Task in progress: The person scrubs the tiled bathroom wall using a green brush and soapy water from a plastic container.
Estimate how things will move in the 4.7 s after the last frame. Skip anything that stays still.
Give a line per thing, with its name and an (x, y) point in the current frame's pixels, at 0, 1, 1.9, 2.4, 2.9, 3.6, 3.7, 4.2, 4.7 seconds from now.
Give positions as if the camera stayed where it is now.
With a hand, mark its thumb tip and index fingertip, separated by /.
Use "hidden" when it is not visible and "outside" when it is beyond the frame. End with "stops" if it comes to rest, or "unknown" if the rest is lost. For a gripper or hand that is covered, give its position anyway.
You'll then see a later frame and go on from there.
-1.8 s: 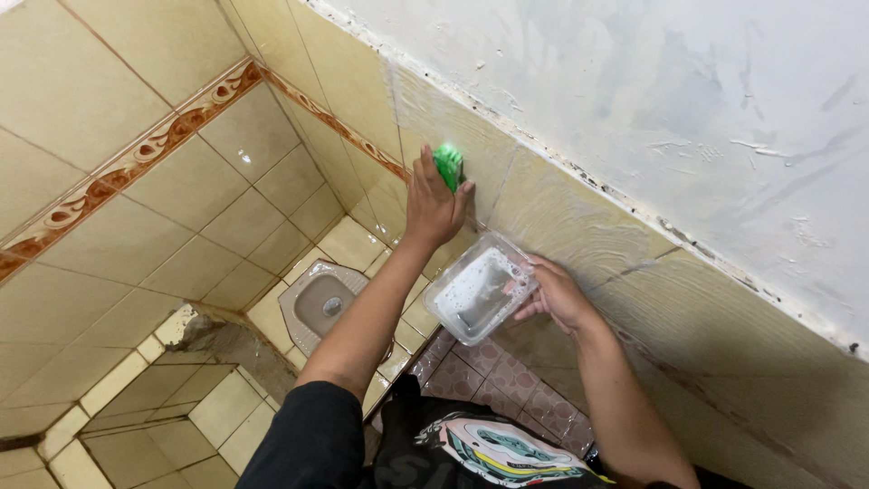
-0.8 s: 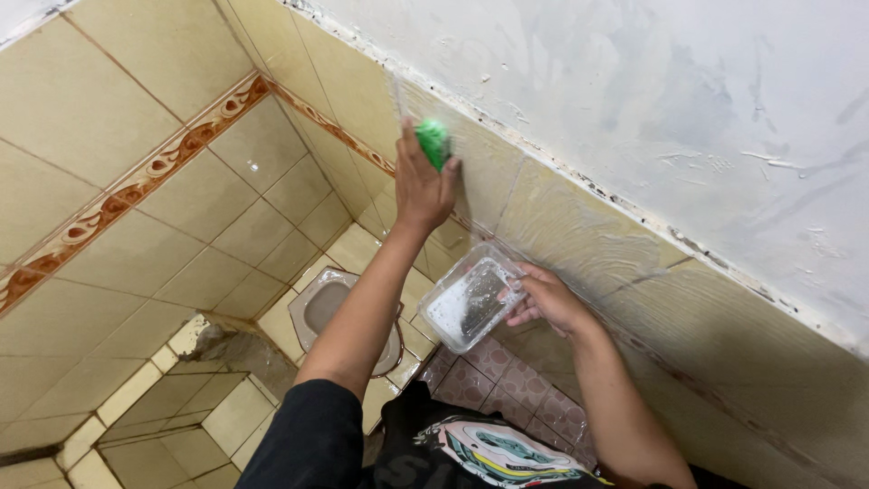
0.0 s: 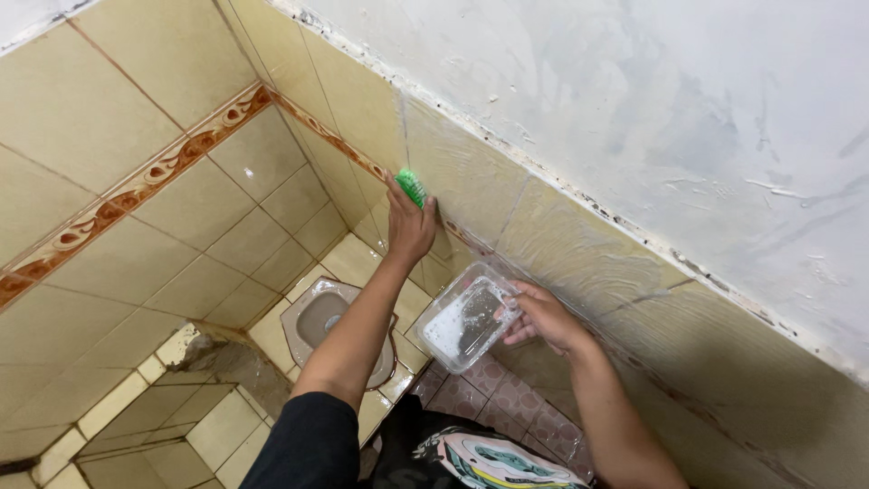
green scrub brush: (411, 189) (357, 105) (338, 71) (372, 110) (301, 66) (296, 62) (293, 65) (317, 89) (321, 104)
clear plastic container: (468, 316) (440, 275) (397, 253) (383, 247) (365, 221) (356, 223) (357, 224) (361, 239) (372, 244)
left hand: (431, 190)/(383, 162) (385, 112)/(330, 81) (360, 84)/(304, 38) (390, 126)/(347, 69) (330, 95)/(274, 42) (322, 85)/(266, 35) (318, 81)/(265, 31) (336, 103)/(289, 59) (344, 119)/(300, 81)
right hand: (512, 297)/(499, 287) (488, 249)/(475, 248) (442, 226)/(436, 227) (427, 219)/(418, 222) (412, 186)/(403, 193) (401, 185)/(391, 191) (402, 186)/(393, 192) (407, 205)/(397, 210) (419, 214)/(407, 214)

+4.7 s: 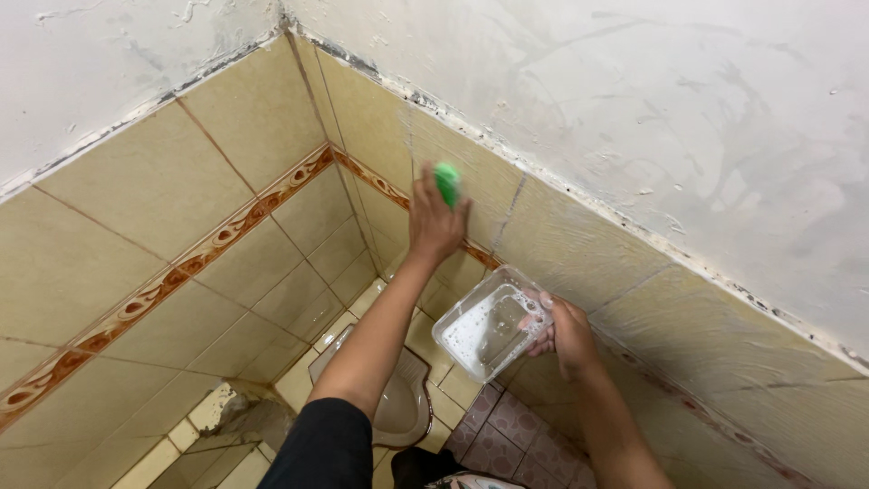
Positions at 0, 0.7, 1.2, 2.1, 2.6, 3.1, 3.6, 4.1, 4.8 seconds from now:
green scrub brush: (447, 185) (422, 188) (404, 177) (442, 207) (465, 229) (474, 246) (492, 261) (522, 287) (553, 292)
clear plastic container: (493, 323) (504, 323) (497, 319) (507, 325) (535, 342) (550, 363) (563, 381) (594, 397) (613, 403)
left hand: (467, 199)/(428, 163) (440, 190)/(396, 171) (418, 173)/(377, 159) (444, 200)/(412, 198) (466, 222)/(437, 222) (476, 233)/(448, 232) (494, 244)/(461, 245) (527, 269)/(491, 274) (573, 301)/(553, 298)
right hand: (549, 296)/(526, 293) (561, 295)/(535, 293) (553, 291)/(526, 289) (563, 298)/(537, 296) (591, 313)/(563, 309) (609, 331)/(578, 328) (620, 349)/(590, 343) (652, 367)/(620, 359) (667, 385)/(638, 373)

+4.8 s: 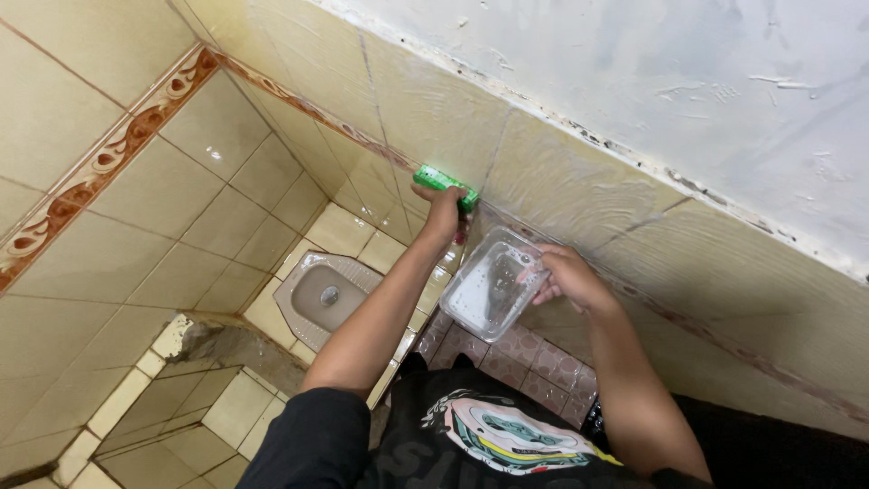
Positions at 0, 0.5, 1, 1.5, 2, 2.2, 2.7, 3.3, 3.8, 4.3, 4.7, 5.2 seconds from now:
green scrub brush: (445, 186) (441, 196) (441, 206) (413, 180) (401, 185) (407, 201) (415, 214) (434, 221) (439, 222) (429, 205) (460, 223) (445, 215)
clear plastic container: (494, 283) (489, 289) (482, 291) (470, 279) (446, 258) (445, 262) (444, 266) (465, 282) (469, 284) (468, 280) (468, 288) (463, 289)
left hand: (461, 190)/(451, 194) (461, 201)/(449, 203) (458, 209)/(458, 215) (410, 173)/(422, 180) (394, 180)/(403, 186) (400, 190)/(413, 201) (404, 204)/(419, 214) (422, 216)/(436, 223) (431, 220)/(444, 224) (422, 206)/(437, 209) (450, 220)/(467, 223) (436, 211)/(450, 216)
right hand: (542, 256)/(521, 250) (529, 269)/(515, 260) (517, 277)/(504, 265) (507, 260)/(494, 251) (484, 240)/(470, 230) (483, 243)/(466, 238) (482, 249)/(468, 245) (501, 269)/(490, 259) (508, 272)/(494, 265) (506, 268)/(493, 259) (506, 273)/(495, 265) (498, 273)/(487, 265)

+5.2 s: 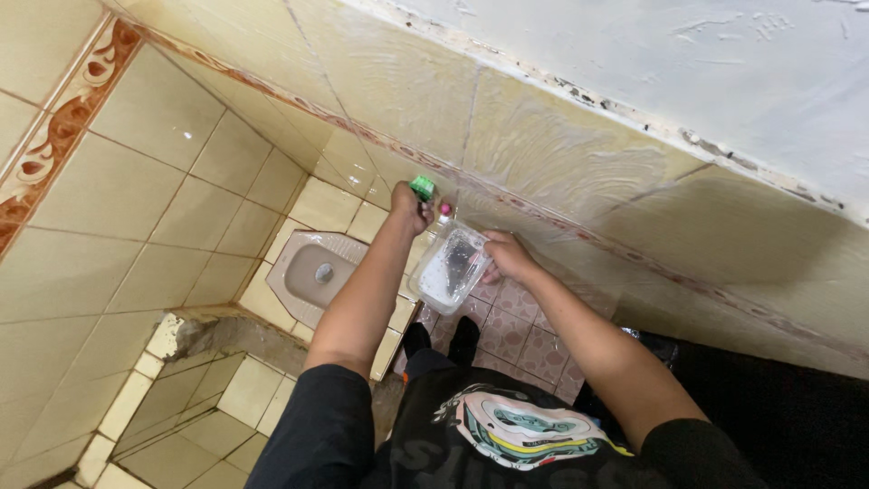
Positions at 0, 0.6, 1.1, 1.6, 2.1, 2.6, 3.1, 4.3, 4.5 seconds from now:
green scrub brush: (422, 189) (352, 158) (324, 151) (288, 128) (263, 110) (277, 129) (302, 151) (334, 175) (332, 169)
clear plastic container: (451, 268) (410, 250) (382, 234) (359, 224) (346, 215) (354, 222) (362, 228) (385, 246) (383, 245)
left hand: (413, 185)/(428, 189) (337, 146)/(324, 155) (310, 136)/(292, 144) (266, 110)/(252, 116) (247, 99)/(223, 98) (261, 118)/(246, 124) (285, 140)/(274, 142) (321, 162)/(318, 168) (321, 158)/(322, 161)
right hand: (486, 247)/(473, 239) (446, 226)/(430, 217) (424, 206)/(405, 202) (391, 187)/(382, 195) (373, 181)/(367, 197) (380, 192)/(373, 204) (388, 200)/(381, 213) (413, 222)/(402, 228) (412, 223)/(404, 228)

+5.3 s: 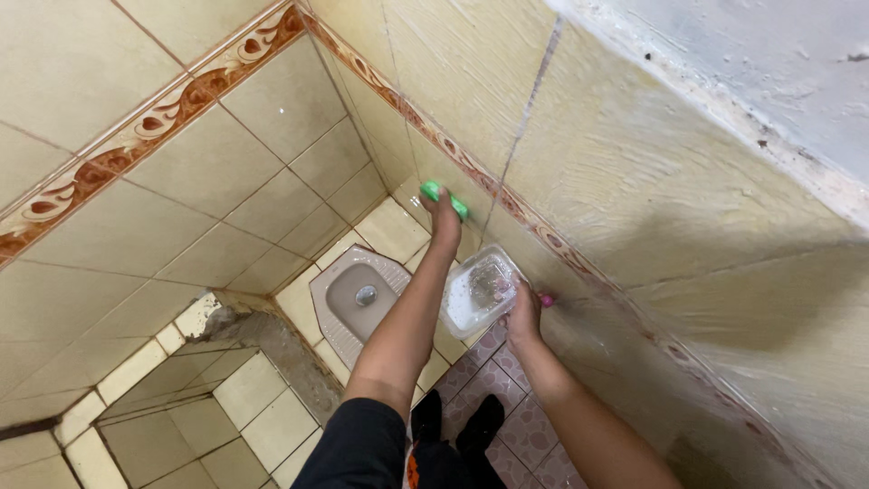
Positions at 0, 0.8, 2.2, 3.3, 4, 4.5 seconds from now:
green scrub brush: (444, 201) (453, 183) (459, 208) (454, 201) (426, 182) (417, 175)
clear plastic container: (482, 292) (486, 293) (490, 292) (482, 284) (464, 270) (459, 265)
left hand: (443, 186)/(421, 187) (453, 174)/(425, 173) (445, 189)/(466, 208) (445, 180)/(438, 187) (425, 163)/(403, 167) (419, 161)/(390, 160)
right hand: (517, 275)/(502, 280) (525, 278)/(509, 281) (530, 281)/(513, 285) (526, 272)/(512, 279) (501, 259)/(485, 269) (496, 253)/(480, 264)

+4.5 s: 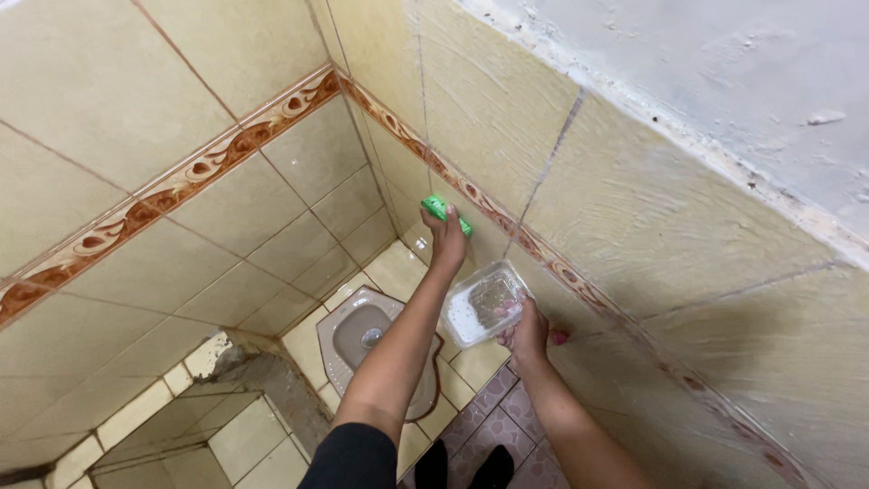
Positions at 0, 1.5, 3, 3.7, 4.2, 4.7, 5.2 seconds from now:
green scrub brush: (445, 216) (432, 151) outside outside (390, 140) (391, 146) (402, 163)
clear plastic container: (485, 304) (480, 283) (408, 206) (393, 196) (411, 234) (434, 266) (449, 273)
left hand: (449, 203)/(419, 202) (448, 155)/(399, 137) outside outside (392, 116)/(369, 132) (392, 126)/(370, 134) (397, 146)/(383, 159)
right hand: (523, 293)/(506, 303) (527, 258)/(506, 272) (468, 164)/(438, 199) (447, 151)/(420, 187) (457, 202)/(436, 231) (487, 238)/(461, 262) (505, 248)/(480, 267)

